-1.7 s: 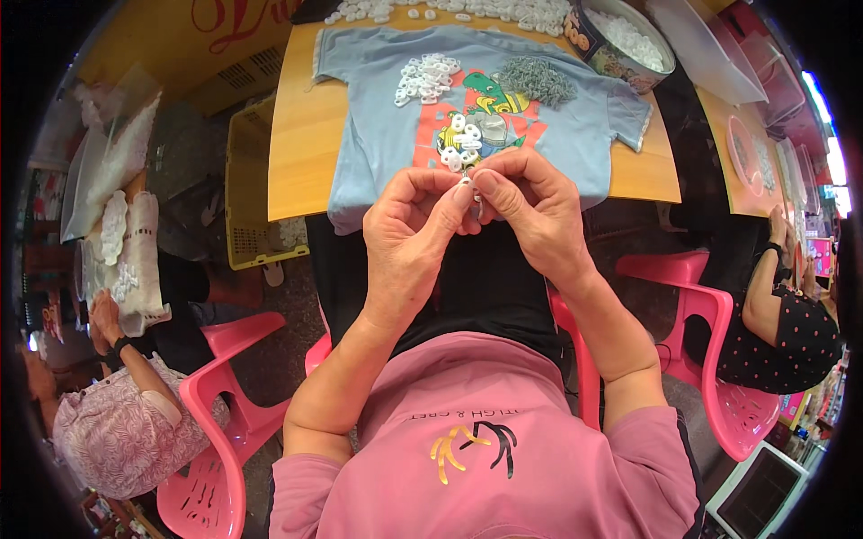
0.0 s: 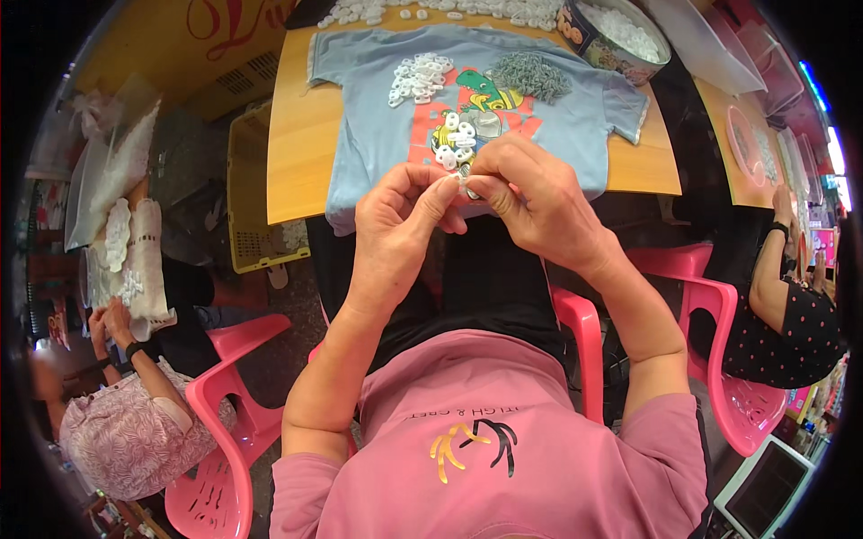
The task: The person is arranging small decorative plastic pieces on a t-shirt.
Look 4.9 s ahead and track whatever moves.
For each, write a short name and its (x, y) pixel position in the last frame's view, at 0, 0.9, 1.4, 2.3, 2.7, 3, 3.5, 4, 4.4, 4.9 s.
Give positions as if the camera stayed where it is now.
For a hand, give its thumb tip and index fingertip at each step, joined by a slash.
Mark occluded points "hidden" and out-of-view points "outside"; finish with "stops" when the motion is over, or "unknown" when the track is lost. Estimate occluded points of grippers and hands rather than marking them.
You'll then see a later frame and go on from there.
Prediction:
white slotted plastic piece: (461, 174) (436, 187) (408, 179) (431, 178) (437, 178) (442, 173) (444, 170) (461, 172) stops
white oval plastic shell: hidden hidden hidden (465, 159) (465, 175) (475, 167) (493, 153) (486, 164) stops
left hand: (452, 181)/(454, 183) (426, 189)/(429, 188) (405, 183)/(409, 185) (421, 185)/(428, 171) (426, 181)/(433, 171) (427, 174)/(434, 165) (433, 172)/(440, 165) (453, 174)/(455, 169) stops
right hand: (474, 184)/(486, 176) (462, 166)/(465, 165) (441, 119)/(458, 109) (481, 164)/(464, 144) (473, 182)/(461, 162) (475, 166)/(461, 158) (503, 162)/(491, 131) (499, 175)/(481, 139) stops

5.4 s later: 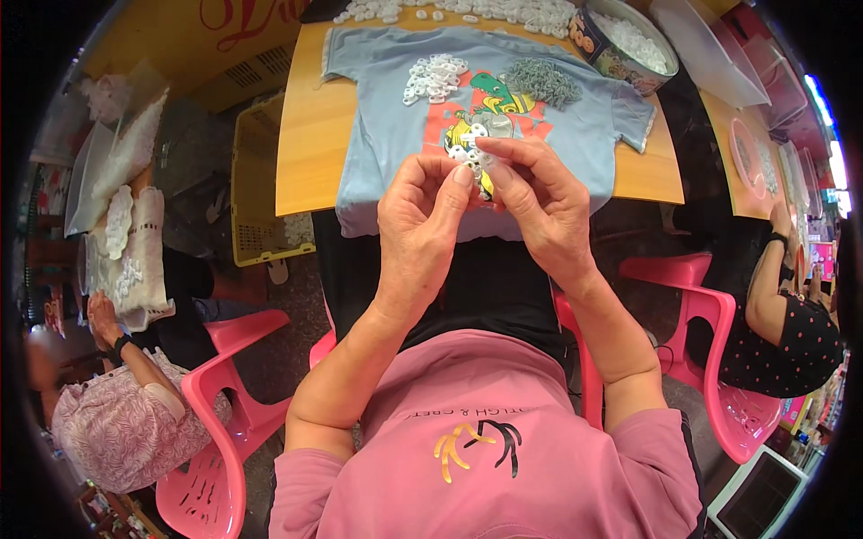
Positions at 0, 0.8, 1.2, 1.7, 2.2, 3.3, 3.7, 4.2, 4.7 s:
white slotted plastic piece: (473, 166) (467, 165) (461, 191) (444, 203) (210, 151) hidden hidden hidden hidden
white oval plastic shell: (488, 162) (471, 164) (462, 189) (444, 203) (210, 151) hidden hidden hidden hidden
white slotted plastic piece: hidden hidden hidden hidden hidden hidden hidden (447, 98) (467, 146)
left hand: (467, 171)/(465, 174) (461, 171)/(463, 173) (459, 195)/(486, 169) (457, 214)/(479, 199) (220, 143)/(200, 131) (400, 184)/(400, 159) (418, 183)/(421, 162) (416, 182)/(422, 162) (458, 155)/(463, 146)
right hand: (498, 172)/(483, 143) (481, 176)/(467, 149) (486, 194)/(481, 125) (471, 207)/(464, 137) (539, 136)/(526, 121) (457, 109)/(460, 102) (448, 110)/(434, 101) (458, 104)/(452, 88) (482, 148)/(468, 120)

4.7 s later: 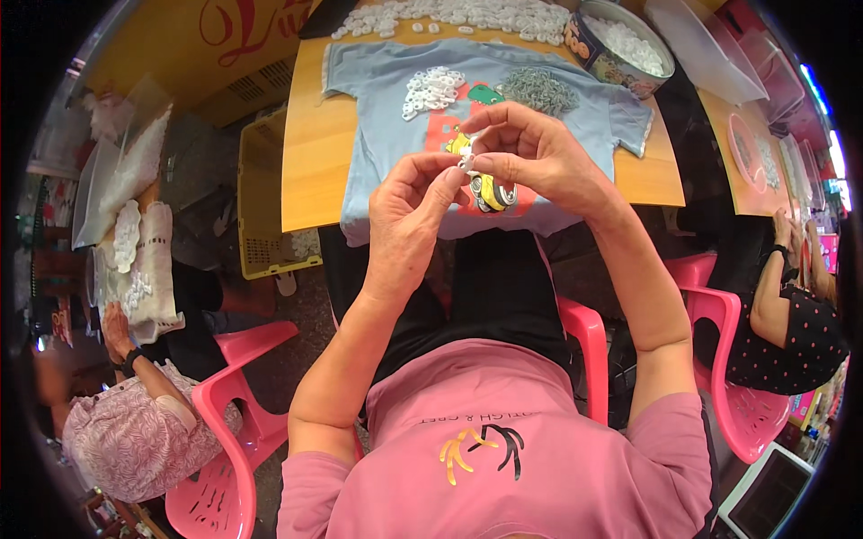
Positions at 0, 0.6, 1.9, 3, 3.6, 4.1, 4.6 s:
white slotted plastic piece: (465, 160) (481, 183) (446, 185) (449, 189) (452, 192) (456, 191) (471, 189)
small grey metal spring: hidden hidden hidden (545, 130) (553, 125) (556, 127) (527, 153)
left hand: (457, 170)/(462, 161) (471, 198)/(470, 177) (439, 191)/(445, 181) (441, 192)/(449, 185) (443, 196)/(450, 188) (449, 196)/(454, 187) (464, 195)/(468, 188)
right hand: (480, 162)/(466, 135) (488, 190)/(485, 186) (544, 128)/(548, 123) (551, 124)/(553, 126) (560, 124)/(556, 128) (568, 127)/(550, 120) (540, 154)/(528, 150)

